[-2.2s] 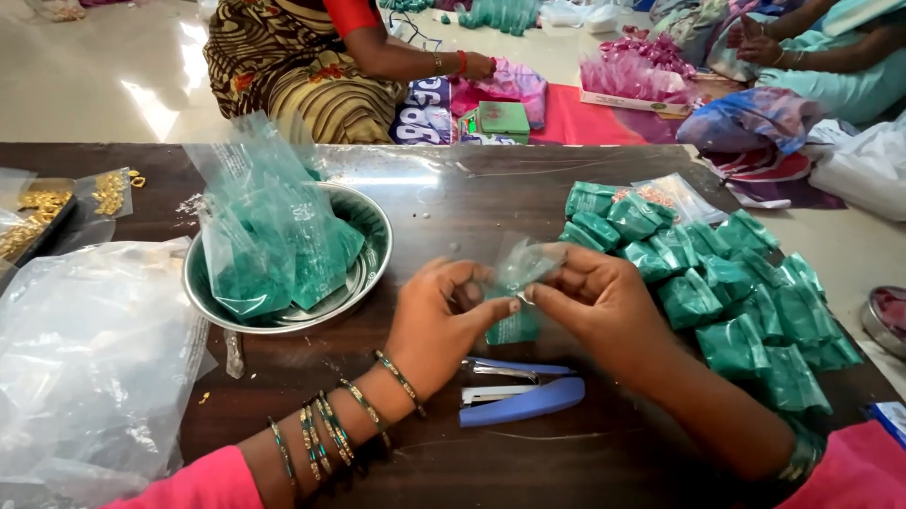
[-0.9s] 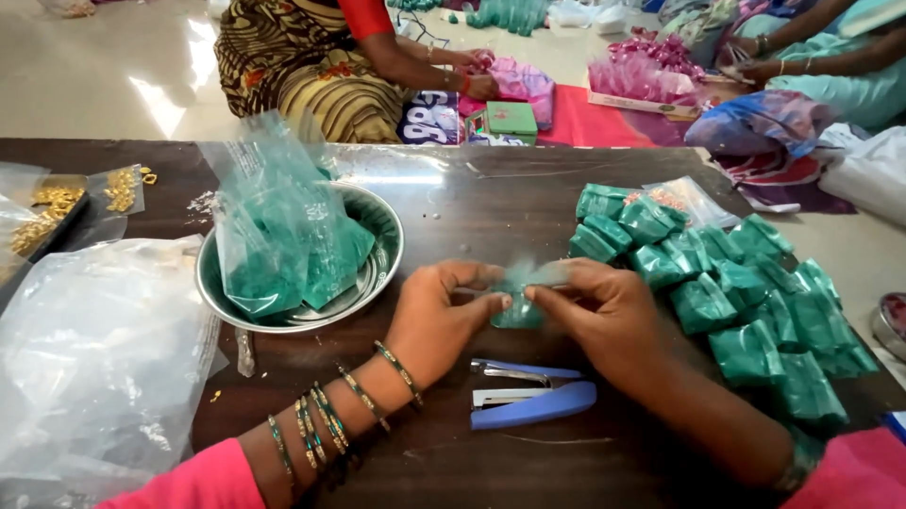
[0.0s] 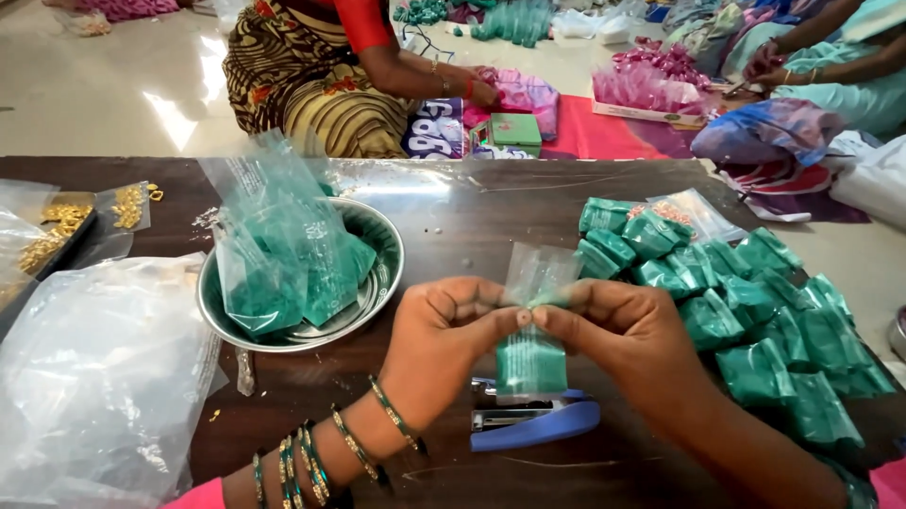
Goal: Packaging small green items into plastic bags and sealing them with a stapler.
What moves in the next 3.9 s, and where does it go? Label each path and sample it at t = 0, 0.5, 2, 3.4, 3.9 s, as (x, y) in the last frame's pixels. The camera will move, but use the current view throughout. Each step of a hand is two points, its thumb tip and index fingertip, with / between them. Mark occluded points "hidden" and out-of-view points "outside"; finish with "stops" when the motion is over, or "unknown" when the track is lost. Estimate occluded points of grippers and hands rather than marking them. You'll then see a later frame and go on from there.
small plastic bag of green powder: (534, 336) (518, 363) (529, 372) (526, 367) (513, 361)
right hand: (553, 319)/(539, 316) (549, 318)/(540, 310) (562, 322)/(546, 311) (564, 335)/(542, 311) (555, 327)/(542, 303)

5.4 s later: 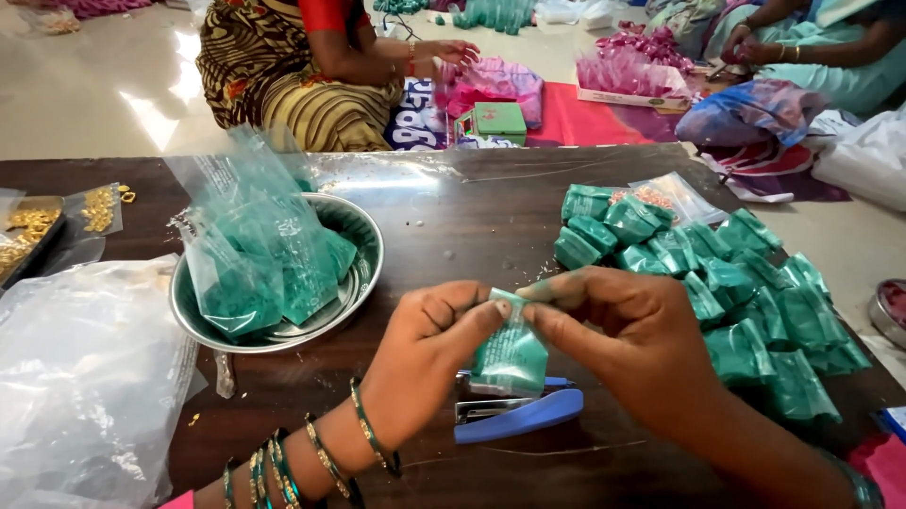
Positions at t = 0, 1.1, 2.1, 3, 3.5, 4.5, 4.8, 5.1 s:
small plastic bag of green powder: (511, 348) (512, 350) (514, 325) (514, 325) (508, 345) (510, 342) (507, 336) (500, 343)
left hand: (498, 311)/(510, 331) (506, 314)/(513, 315) (475, 307)/(483, 284) (514, 339)/(506, 303) (511, 329)/(507, 323) (497, 320)/(508, 319) (492, 311)/(504, 313) (484, 310)/(490, 318)
right hand: (542, 320)/(530, 305) (543, 324)/(525, 300) (526, 314)/(531, 303) (531, 316)/(526, 313) (529, 321)/(520, 315) (523, 324)/(522, 318) (527, 320)/(523, 313) (530, 330)/(523, 324)

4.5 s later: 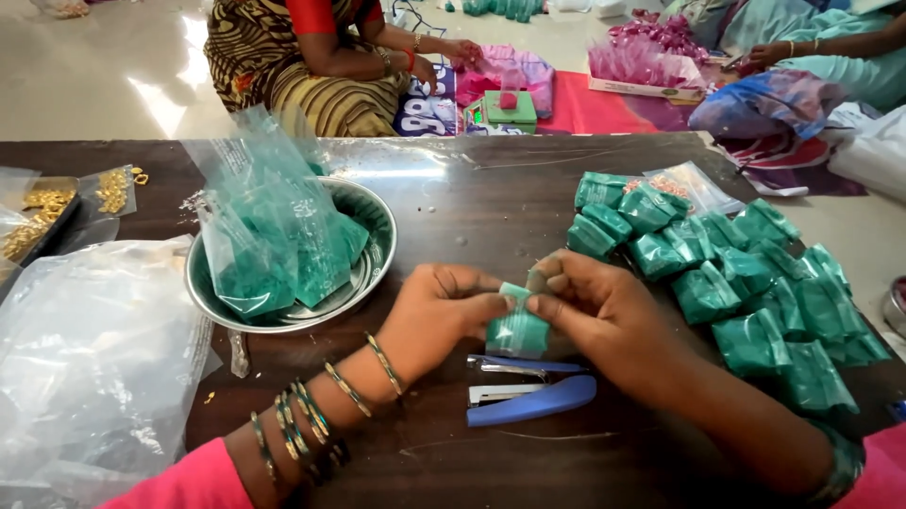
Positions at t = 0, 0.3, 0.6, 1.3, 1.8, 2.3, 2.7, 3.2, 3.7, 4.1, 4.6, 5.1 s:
small plastic bag of green powder: (518, 324) (516, 318) (509, 324) (515, 315) (514, 312) (518, 325) (518, 325) (516, 322) (507, 323) (509, 320) (513, 288) (492, 292)
left hand: (506, 302)/(517, 302) (501, 293)/(513, 296) (494, 292)/(500, 300) (495, 289)/(510, 291) (511, 304)/(512, 285) (505, 322)/(508, 295) (503, 309)/(506, 300) (498, 308)/(502, 294) (494, 308)/(497, 296) (495, 306)/(497, 292) (501, 305)/(508, 256) (509, 286)/(509, 265)
right hand: (532, 306)/(531, 301) (536, 302)/(532, 295) (538, 312)/(531, 306) (555, 315)/(529, 301) (540, 312)/(532, 302) (532, 330)/(530, 309) (539, 327)/(532, 318) (528, 330)/(535, 303) (553, 332)/(560, 313) (529, 331)/(521, 304) (547, 289)/(535, 284) (534, 300)/(519, 289)

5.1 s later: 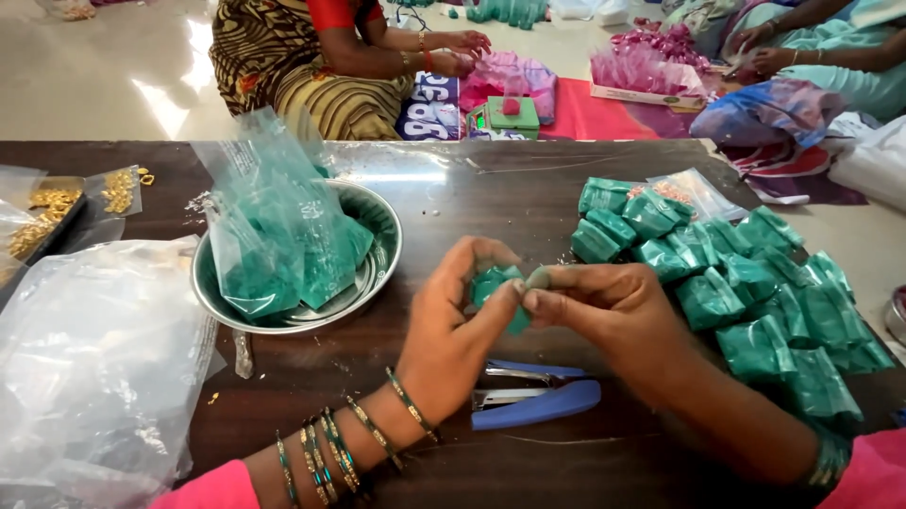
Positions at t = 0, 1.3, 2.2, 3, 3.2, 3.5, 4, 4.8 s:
small plastic bag of green powder: (498, 294) (461, 264) (489, 281) (498, 283) (498, 281) stops
blue stapler: (535, 397) (520, 385) (541, 327) (541, 327) (543, 325) (560, 316) stops
left hand: (515, 288)/(515, 267) (469, 256)/(471, 251) (492, 289)/(497, 273) (494, 300)/(506, 281) (499, 295)/(504, 280) (507, 318)/(514, 253) (515, 323)/(529, 266) (514, 329)/(501, 286)
right hand: (539, 303)/(525, 292) (522, 434)/(511, 359) (536, 370)/(505, 305) (523, 365)/(509, 317) (527, 358)/(516, 311) (538, 351)/(525, 288) (545, 345)/(539, 277) (542, 348)/(540, 280)

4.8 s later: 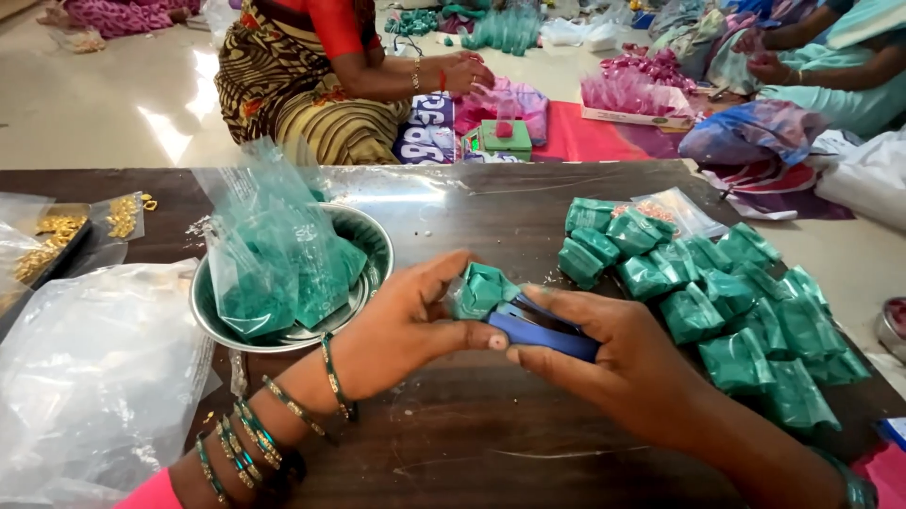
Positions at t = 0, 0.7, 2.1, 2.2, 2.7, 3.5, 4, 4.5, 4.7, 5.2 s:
small plastic bag of green powder: (483, 290) (490, 285) (491, 277) (497, 283) (511, 302) (505, 317) (620, 161) (574, 198) (574, 198) hidden
blue stapler: (542, 328) (548, 318) (511, 405) stops
small plastic bag of green powder: (319, 274) (319, 274) (319, 274) (319, 274) (319, 274) (319, 274) (319, 274) (319, 274) (319, 274) (485, 231)
left hand: (499, 343)/(487, 302) (506, 325)/(502, 271) (461, 307)/(466, 269) (469, 314)/(463, 276) (477, 323)/(475, 307) (494, 343)/(493, 296) (493, 340)/(493, 321) (499, 366)/(508, 357) (493, 372)/(504, 348) (491, 358)/(498, 354)
right hand: (527, 361)/(526, 296) (530, 348)/(528, 301) (527, 344)/(558, 308) (530, 341)/(556, 305) (530, 348)/(545, 337) (521, 346)/(521, 320) (627, 150)/(630, 143) (406, 210)/(380, 170) (334, 253)/(317, 218) (495, 212)/(498, 206)

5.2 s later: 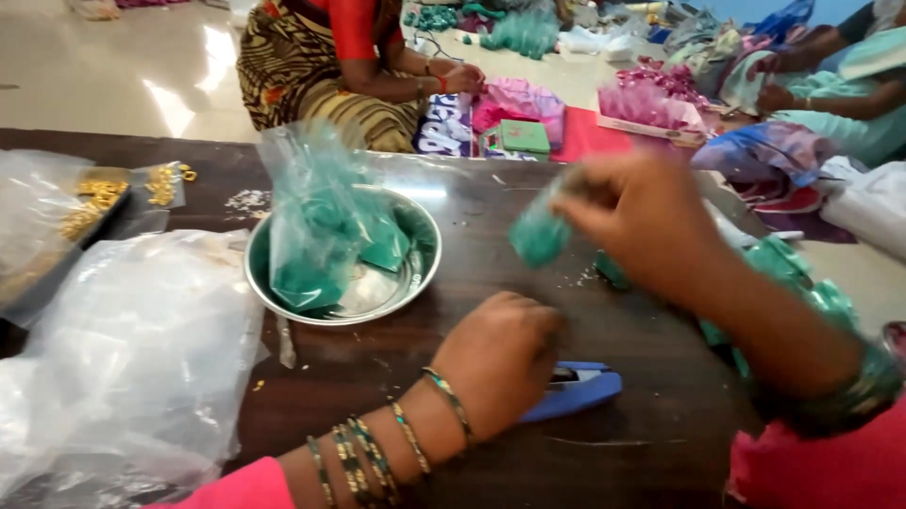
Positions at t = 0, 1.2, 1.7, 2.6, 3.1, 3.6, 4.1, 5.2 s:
small plastic bag of green powder: (544, 226) (552, 266) (565, 264) (588, 269) (599, 279) (590, 288) (559, 301) (531, 260)
left hand: (549, 349)/(555, 345) (505, 281)/(540, 261) (509, 284)/(504, 266) (529, 290)/(538, 284) (547, 295)/(573, 258) (545, 309)/(555, 275) (578, 304)/(554, 284) (495, 238)/(492, 256)
right hand: (563, 208)/(563, 203) (607, 245)/(598, 219) (618, 255)/(612, 231) (617, 257)/(606, 244) (622, 243)/(616, 225) (610, 257)/(610, 231) (579, 275)/(576, 251) (546, 334)/(555, 296)

